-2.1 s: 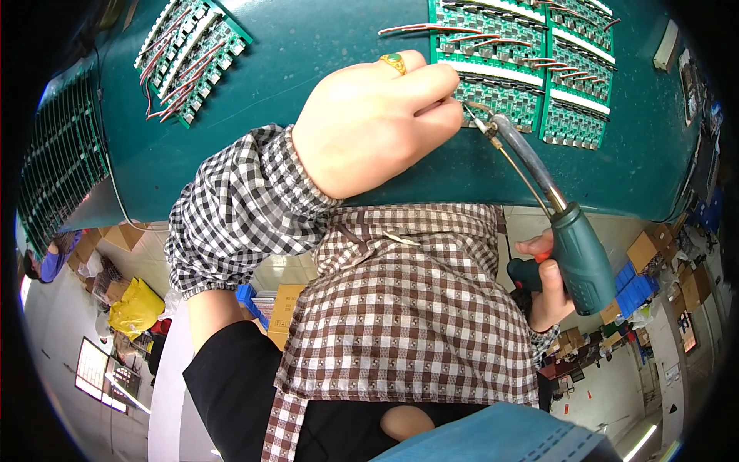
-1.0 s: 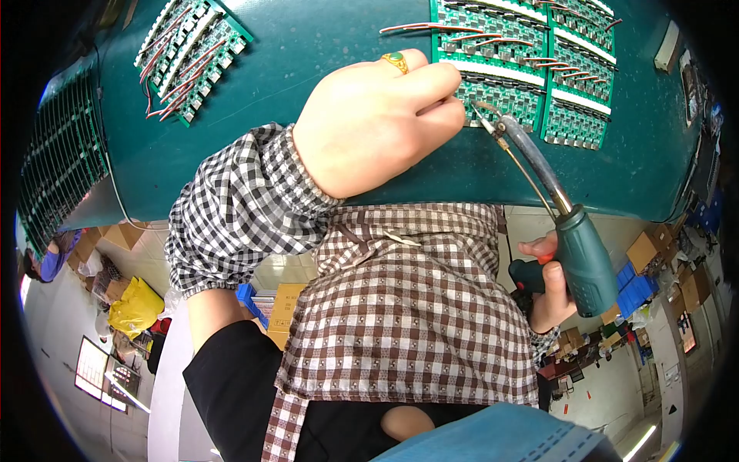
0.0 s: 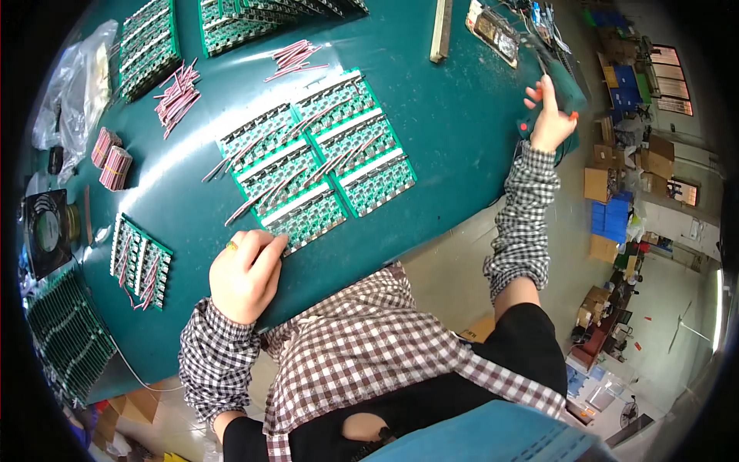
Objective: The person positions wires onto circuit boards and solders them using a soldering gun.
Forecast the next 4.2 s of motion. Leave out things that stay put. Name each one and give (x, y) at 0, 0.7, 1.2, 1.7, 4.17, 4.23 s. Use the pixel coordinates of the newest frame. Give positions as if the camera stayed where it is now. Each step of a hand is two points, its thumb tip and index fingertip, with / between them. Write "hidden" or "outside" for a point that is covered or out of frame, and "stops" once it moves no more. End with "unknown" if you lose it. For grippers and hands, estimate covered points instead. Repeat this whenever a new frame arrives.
green soldering gun: (559, 79) (512, 198) (458, 252) (433, 262) stops
right hand: (549, 90)/(548, 90) (518, 217)/(492, 207) (453, 286)/(441, 261) (424, 298)/(419, 272) stops

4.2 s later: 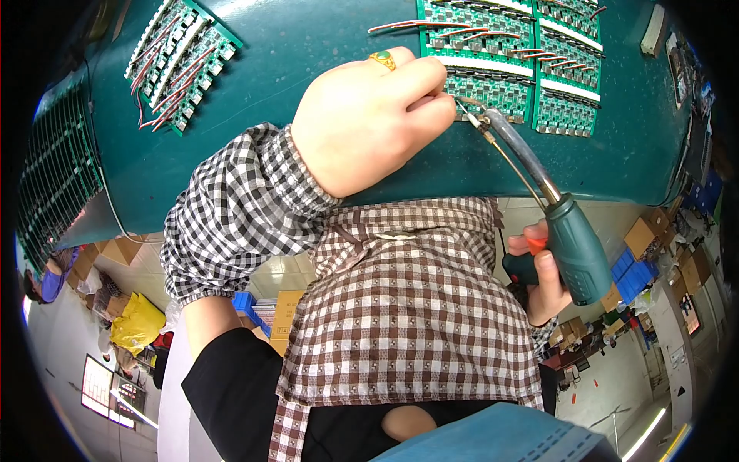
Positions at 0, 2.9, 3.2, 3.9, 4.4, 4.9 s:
green soldering gun: (568, 222) (568, 225) (569, 222) (708, 163) (685, 196) (631, 215)
right hand: (541, 253)/(543, 218) (541, 258)/(544, 221) (543, 254)/(545, 220) (699, 159)/(696, 159) (674, 192)/(671, 179) (626, 241)/(607, 211)

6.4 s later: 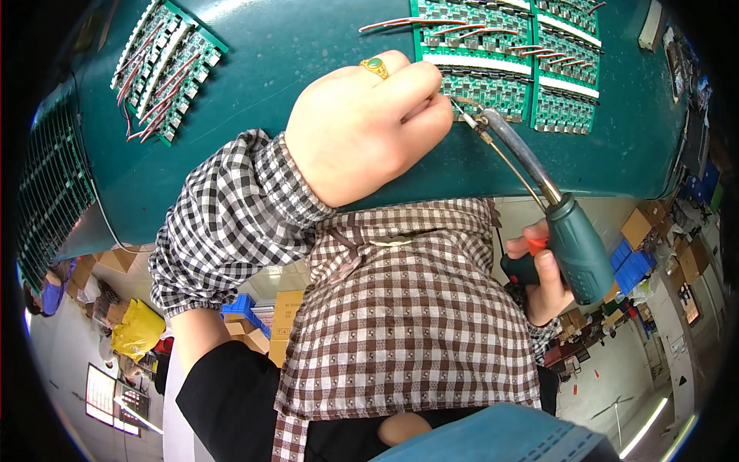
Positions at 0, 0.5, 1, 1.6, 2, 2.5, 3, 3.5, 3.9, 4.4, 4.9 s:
green soldering gun: (568, 222) (566, 223) (568, 228) (576, 222) (577, 218) (583, 214) (590, 215) (583, 210) (591, 204) (596, 207) (610, 193)
red, white and black wire: hidden hidden hidden hidden hidden (427, 100) (420, 100) (433, 96) (425, 97) (415, 99) (405, 101)
right hand: (543, 252)/(540, 220) (539, 252)/(539, 222) (540, 257)/(541, 226) (553, 254)/(549, 219) (558, 251)/(547, 217) (560, 248)/(552, 213) (568, 247)/(559, 214) (565, 246)/(555, 209) (583, 239)/(560, 206) (593, 244)/(560, 207) (608, 228)/(579, 195)

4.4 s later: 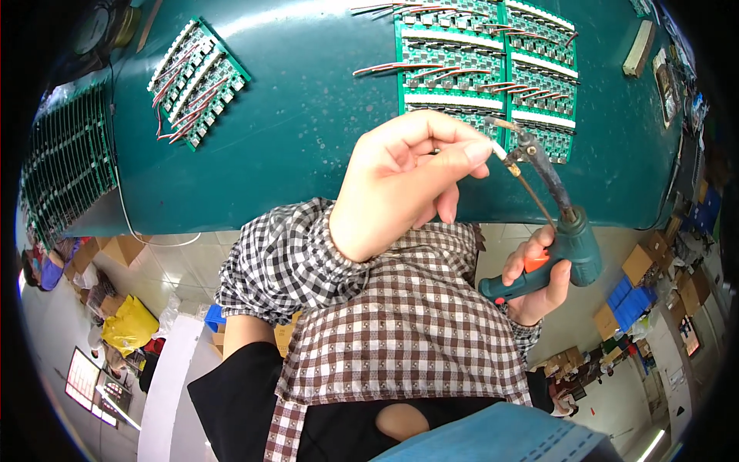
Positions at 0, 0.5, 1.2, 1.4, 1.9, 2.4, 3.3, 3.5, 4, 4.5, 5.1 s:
green soldering gun: (575, 230) (588, 216) (577, 219) (571, 223) (570, 228) (580, 228) (695, 172) (689, 191) (613, 220) (580, 242) (559, 239)
red, white and black wire: (403, 130) (395, 132) (397, 133) (400, 133) hidden hidden (376, 132) (383, 134) hidden hidden hidden
left hand: (472, 153)/(480, 138) (398, 137)/(392, 129) (398, 134)/(395, 131) (401, 136)/(398, 130) (450, 159)/(455, 142) (482, 143)/(490, 139) (391, 140)/(388, 120) (395, 141)/(397, 124) (411, 137)/(411, 135) (418, 132)/(416, 130) (422, 136)/(417, 131)
right hand: (571, 266)/(540, 232) (586, 250)/(559, 220) (572, 254)/(548, 225) (562, 259)/(545, 224) (564, 265)/(537, 232) (577, 257)/(552, 229) (686, 185)/(683, 179) (678, 190)/(676, 185) (613, 247)/(590, 227) (562, 278)/(559, 239) (540, 271)/(533, 244)

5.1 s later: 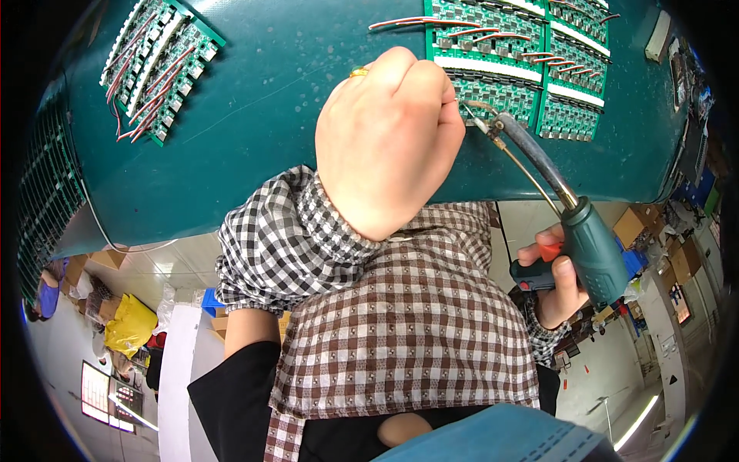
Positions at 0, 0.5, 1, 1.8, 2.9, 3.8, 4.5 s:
green soldering gun: (584, 225) (584, 223) (584, 223) hidden (595, 224) (638, 185) (659, 174)
green circuit board panel: (486, 42) (486, 42) (486, 42) (486, 42) (486, 42) (457, 24) (469, 20)
red, white and black wire: hidden hidden hidden hidden hidden (393, 110) (538, 197)
left hand: (437, 103)/(432, 96) (439, 103)/(435, 99) (440, 104)/(436, 98) (434, 102)/(432, 96) (432, 103)/(430, 100) outside (211, 10)/outside

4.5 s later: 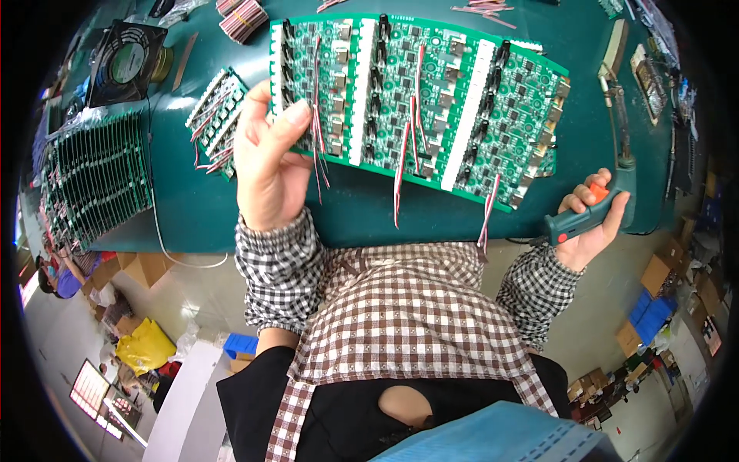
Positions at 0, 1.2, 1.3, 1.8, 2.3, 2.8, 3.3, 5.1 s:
green soldering gun: (624, 179) (620, 183) (621, 184) (620, 181) (618, 179) (617, 193) (571, 212) (540, 234)
green circuit board panel: (413, 104) (429, 92) (430, 91) (429, 91) (391, 120) (408, 99) (421, 103) (421, 103)
red, white and black wire: (488, 210) (513, 210) (515, 209) (515, 208) (416, 221) (356, 158) (398, 152) hidden
right hand: (626, 199)/(606, 176) (622, 201)/(602, 178) (622, 201)/(602, 179) (622, 198)/(601, 178) (620, 197)/(599, 176) (620, 217)/(595, 195) (570, 245)/(549, 217) (524, 265)/(522, 234)

